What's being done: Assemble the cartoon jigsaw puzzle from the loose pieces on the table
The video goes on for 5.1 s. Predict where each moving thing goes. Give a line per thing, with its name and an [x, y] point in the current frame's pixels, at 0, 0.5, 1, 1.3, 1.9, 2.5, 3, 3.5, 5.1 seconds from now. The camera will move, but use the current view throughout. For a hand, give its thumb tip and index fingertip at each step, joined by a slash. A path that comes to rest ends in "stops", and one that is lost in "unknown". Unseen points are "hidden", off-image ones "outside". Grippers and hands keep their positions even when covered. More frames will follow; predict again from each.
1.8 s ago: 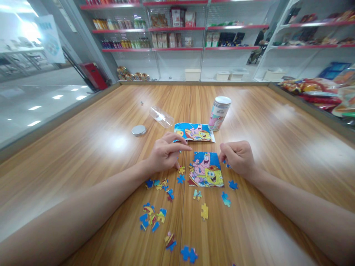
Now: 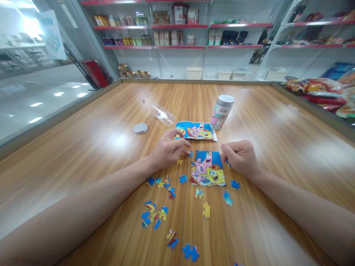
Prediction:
blue puzzle piece: [190, 154] [190, 156] [190, 153] [191, 152] [192, 153] [192, 154] [193, 154] [183, 149] [183, 149]
left hand: [180, 145]/[190, 148] [182, 145]/[192, 145] [186, 151]/[193, 151] [191, 153]/[191, 150] [190, 149]/[189, 149] [189, 155]/[194, 152] [194, 156]/[192, 152] [181, 143]/[184, 145] [144, 246]/[140, 250]

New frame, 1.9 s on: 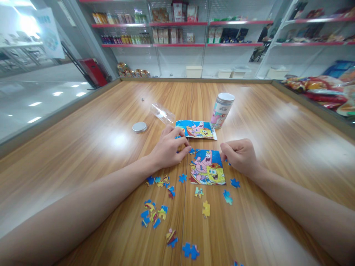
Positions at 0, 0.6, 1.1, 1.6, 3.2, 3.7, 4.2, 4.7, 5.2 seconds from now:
yellow puzzle piece: [178, 161] [178, 161] [178, 161] [178, 161] [178, 161] [178, 161] [178, 161] [176, 164] [173, 168]
blue puzzle piece: [192, 151] [192, 153] [192, 153] [183, 148] stops
blue puzzle piece with yellow edge: hidden hidden hidden hidden [180, 157] [180, 157] [180, 157] [180, 157] [172, 162]
left hand: [190, 148]/[188, 148] [189, 154]/[193, 151] [194, 155]/[191, 150] [181, 142]/[183, 144] [143, 245]/[139, 250] unknown

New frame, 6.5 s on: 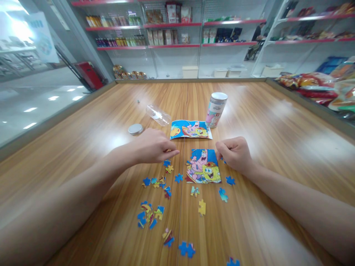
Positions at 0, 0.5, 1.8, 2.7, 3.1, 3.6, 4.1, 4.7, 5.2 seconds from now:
left hand: [176, 152]/[163, 155] [167, 144]/[156, 149] [165, 149]/[157, 153] [162, 152]/[157, 157] [164, 152]/[159, 156] [165, 152]/[160, 156] [170, 152]/[160, 154] [167, 147]/[163, 148] [165, 145]/[162, 148]
right hand: [218, 144]/[220, 161] [217, 144]/[220, 161] [216, 144]/[220, 161] [217, 144]/[220, 161] [217, 144]/[220, 160] [217, 144]/[219, 160] [230, 130]/[232, 141] [227, 133]/[227, 144] [227, 132]/[226, 145]

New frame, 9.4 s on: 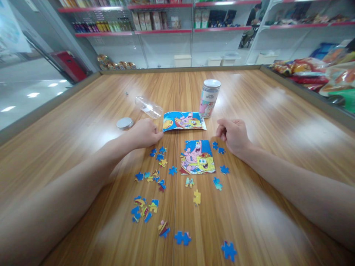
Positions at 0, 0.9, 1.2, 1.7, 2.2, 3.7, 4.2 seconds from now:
blue puzzle piece with pink tip: [183, 238] [183, 238] [183, 238] [183, 231] [187, 204] [174, 171] [176, 165]
left hand: [160, 135]/[152, 142] [160, 133]/[155, 137] [189, 183]/[177, 183] [183, 225]/[185, 215] [181, 200]/[180, 199] [169, 170]/[168, 170] [168, 163]/[170, 162]
right hand: [218, 122]/[218, 134] [218, 121]/[220, 133] [218, 122]/[220, 134] [218, 123]/[219, 135] [218, 122]/[219, 135] [199, 161]/[201, 166] [199, 161]/[204, 166]

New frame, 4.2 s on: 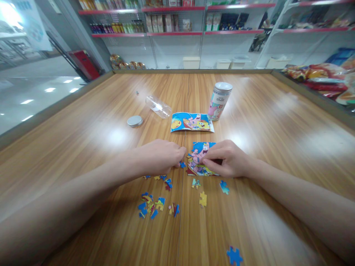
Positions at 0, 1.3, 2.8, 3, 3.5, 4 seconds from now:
blue puzzle piece with pink tip: [182, 165] [186, 164] [182, 162] [181, 159] [181, 158] [173, 160]
left hand: [175, 163]/[176, 162] [182, 164]/[180, 163] [182, 158]/[181, 157] [183, 164]/[177, 157] [183, 163]/[179, 156] [182, 152]/[180, 147]

